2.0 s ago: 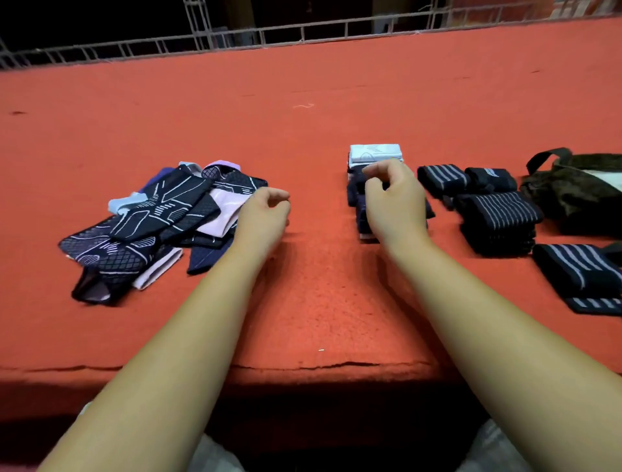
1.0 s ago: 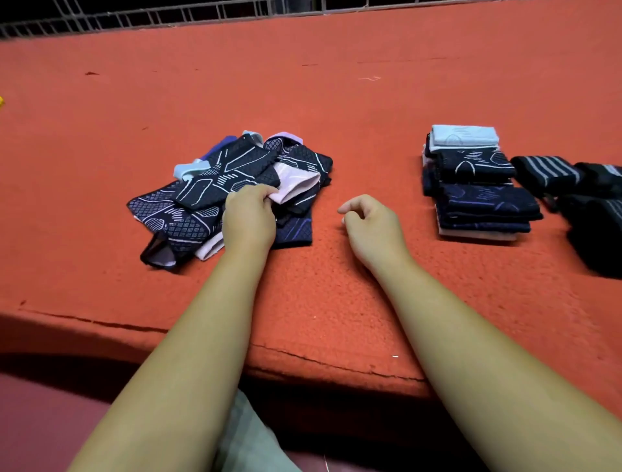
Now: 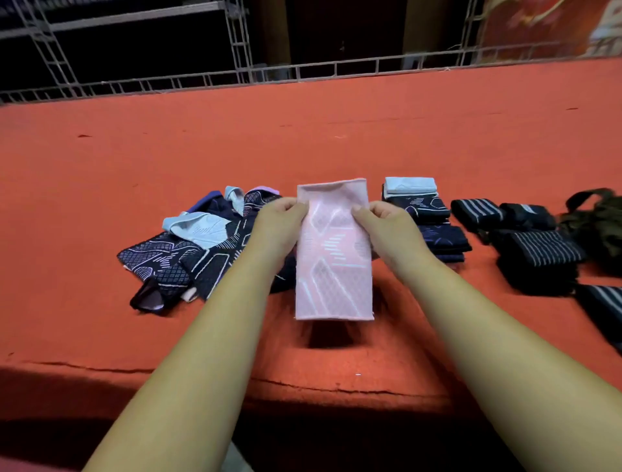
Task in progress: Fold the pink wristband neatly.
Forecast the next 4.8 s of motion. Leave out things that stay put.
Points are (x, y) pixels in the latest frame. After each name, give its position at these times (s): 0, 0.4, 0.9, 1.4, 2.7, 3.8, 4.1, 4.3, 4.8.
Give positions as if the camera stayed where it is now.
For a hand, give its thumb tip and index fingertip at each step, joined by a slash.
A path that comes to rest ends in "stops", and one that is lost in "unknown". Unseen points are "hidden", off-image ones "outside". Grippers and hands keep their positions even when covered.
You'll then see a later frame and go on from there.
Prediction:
pink wristband: (334, 249) (342, 277) (341, 276) (340, 289) (339, 284) (341, 249) (340, 257) (342, 263) (345, 266)
left hand: (306, 209)/(307, 224) (320, 261)/(324, 250) (317, 260)/(320, 250) (307, 266)/(320, 255) (322, 253)/(323, 244) (318, 260)/(324, 244) (307, 250)/(324, 241) (331, 270)/(330, 255) (331, 264)/(327, 259)
right hand: (353, 210)/(360, 230) (361, 257)/(358, 259) (367, 259)/(355, 244) (368, 259)/(356, 252) (349, 277)/(350, 260) (365, 256)/(352, 236) (376, 252)/(354, 244) (358, 258)/(351, 246) (366, 270)/(359, 260)

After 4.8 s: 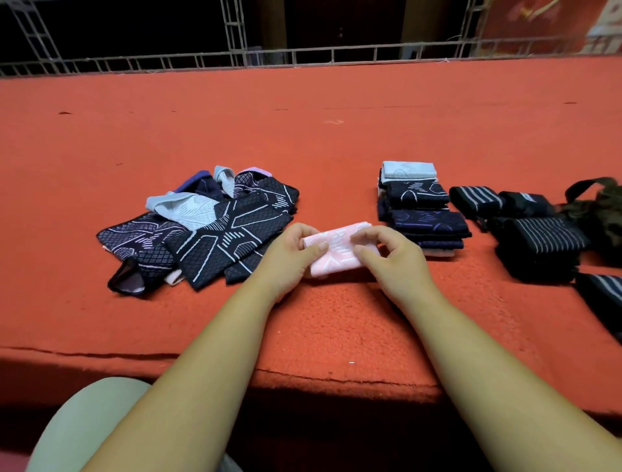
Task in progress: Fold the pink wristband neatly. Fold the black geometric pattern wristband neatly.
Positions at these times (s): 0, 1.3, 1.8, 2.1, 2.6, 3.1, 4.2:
pink wristband: (339, 249) (418, 219) (435, 217) stops
black geometric pattern wristband: (229, 238) (229, 238) (229, 238) (221, 237) (274, 196) (318, 236) (317, 240)
left hand: (325, 246)/(320, 241) (401, 216)/(405, 216) (311, 226)/(323, 216) (273, 243)/(262, 224) (267, 196)/(273, 194) (305, 203)/(306, 213) (293, 222)/(294, 215)
right hand: (361, 252)/(354, 242) (448, 214)/(440, 209) (380, 207)/(376, 202) (324, 233)/(320, 232) (329, 223)/(326, 222) (339, 219)/(334, 221) (341, 218)/(337, 207)

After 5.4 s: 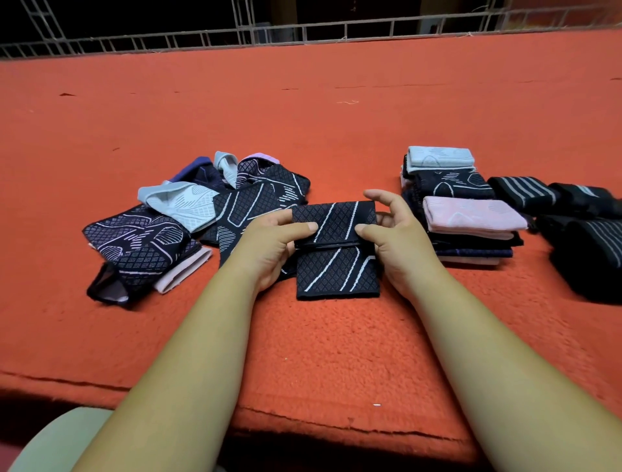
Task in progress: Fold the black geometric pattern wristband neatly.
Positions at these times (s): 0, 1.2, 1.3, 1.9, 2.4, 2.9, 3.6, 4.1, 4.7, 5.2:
black geometric pattern wristband: (336, 248) (332, 223) (335, 222) (338, 223) (346, 181) (355, 159) (360, 174) stops
black geometric pattern wristband: (249, 208) (249, 208) (249, 208) (249, 208) (249, 208) (249, 208) (249, 208) (249, 208) (245, 209) (275, 197)
left hand: (315, 231)/(318, 222) (289, 217)/(304, 202) (292, 208)/(306, 199) (313, 227)/(299, 216) (318, 200)/(322, 175) (327, 176)/(336, 158) (324, 198)/(332, 194) (270, 218)/(285, 214) (230, 223)/(205, 214) (264, 206)/(269, 188)
right hand: (358, 233)/(363, 197) (381, 209)/(357, 199) (370, 207)/(356, 200) (367, 226)/(362, 210) (376, 205)/(372, 180) (381, 194)/(371, 182) (364, 203)/(367, 190) (333, 222)/(317, 219) (321, 234)/(307, 232) (315, 202)/(320, 196)

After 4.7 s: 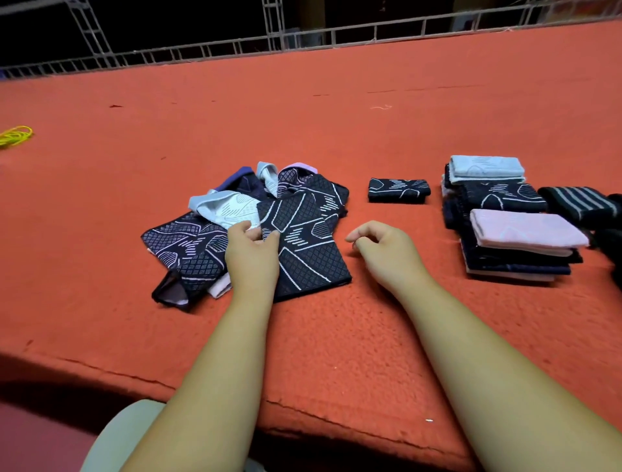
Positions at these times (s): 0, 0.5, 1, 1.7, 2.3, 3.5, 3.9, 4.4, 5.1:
black geometric pattern wristband: (290, 220) (323, 210) (380, 219) (374, 247) (378, 263) (374, 233) (378, 233) (381, 234) (395, 164)
left hand: (276, 233)/(252, 224) (312, 219)/(317, 202) (350, 186)/(356, 193) (344, 227)/(353, 218) (352, 223)/(354, 222) (340, 234)/(348, 214) (341, 223)/(353, 210) (354, 231)/(333, 222) (364, 183)/(372, 172)
right hand: (363, 245)/(350, 243) (360, 215)/(363, 208) (403, 197)/(399, 202) (403, 233)/(395, 216) (396, 233)/(390, 229) (396, 229)/(389, 216) (408, 218)/(393, 209) (404, 234)/(397, 227) (421, 187)/(417, 175)

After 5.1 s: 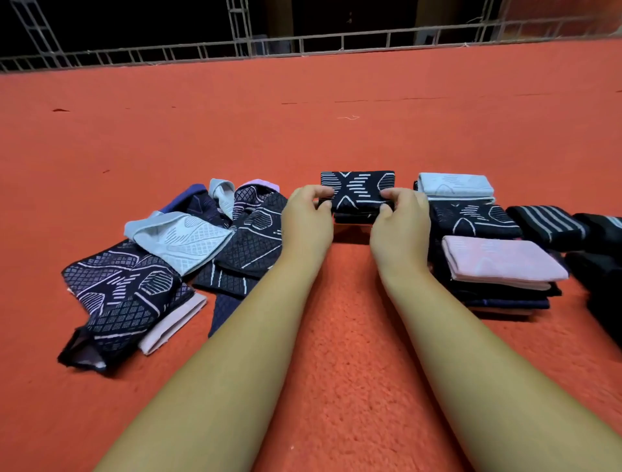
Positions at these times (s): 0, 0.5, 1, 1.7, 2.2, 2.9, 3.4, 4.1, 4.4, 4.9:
black geometric pattern wristband: (357, 190) (364, 205) (371, 209) stops
black geometric pattern wristband: (255, 232) (255, 232) (255, 232) (272, 224) (304, 253) (361, 304) (367, 313) (395, 312) (398, 303) (422, 361)
left hand: (327, 205)/(335, 192) (335, 227)/(345, 207) (329, 242)/(334, 213) (273, 253)/(284, 242) (291, 170)/(292, 156) (382, 327)/(372, 317) (358, 287)/(355, 280) (390, 323)/(374, 276) (389, 315)/(379, 272) (357, 236)/(386, 233)
right hand: (389, 209)/(384, 195) (384, 227)/(382, 211) (378, 246)/(379, 222) (354, 281)/(350, 257) (322, 243)/(331, 233) (390, 258)/(380, 278) (388, 298)/(381, 292) (434, 282)/(397, 252) (450, 262)/(425, 248) (451, 260)/(443, 249)

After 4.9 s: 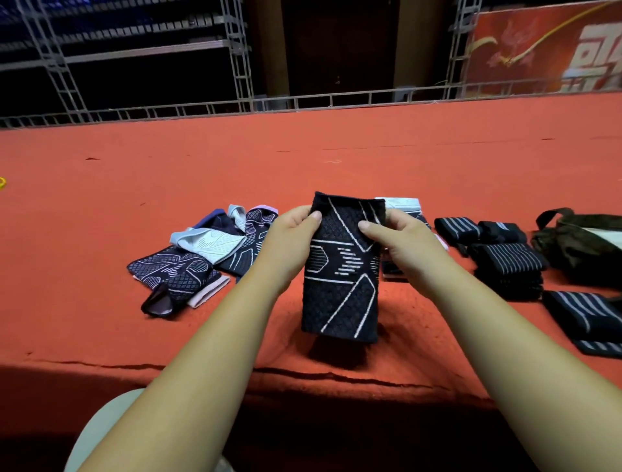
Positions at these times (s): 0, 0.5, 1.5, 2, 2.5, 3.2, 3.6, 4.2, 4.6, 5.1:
black geometric pattern wristband: (343, 265) (346, 281) (340, 291) (342, 306) (341, 301) (338, 283) (337, 271) (338, 276) (335, 267) (333, 203)
left hand: (317, 217)/(332, 216) (321, 244)/(326, 246) (317, 269)/(322, 261) (311, 279)/(315, 271) (325, 282)/(322, 262) (321, 269)/(316, 256) (314, 270)/(319, 252) (321, 271)/(323, 261) (319, 267)/(301, 262) (311, 215)/(315, 203)
right hand: (361, 226)/(361, 224) (363, 245)/(360, 255) (366, 268)/(362, 257) (372, 277)/(359, 271) (356, 281)/(359, 274) (352, 269)/(353, 267) (362, 267)/(351, 255) (355, 278)/(355, 268) (352, 277)/(351, 272) (355, 217)/(350, 201)

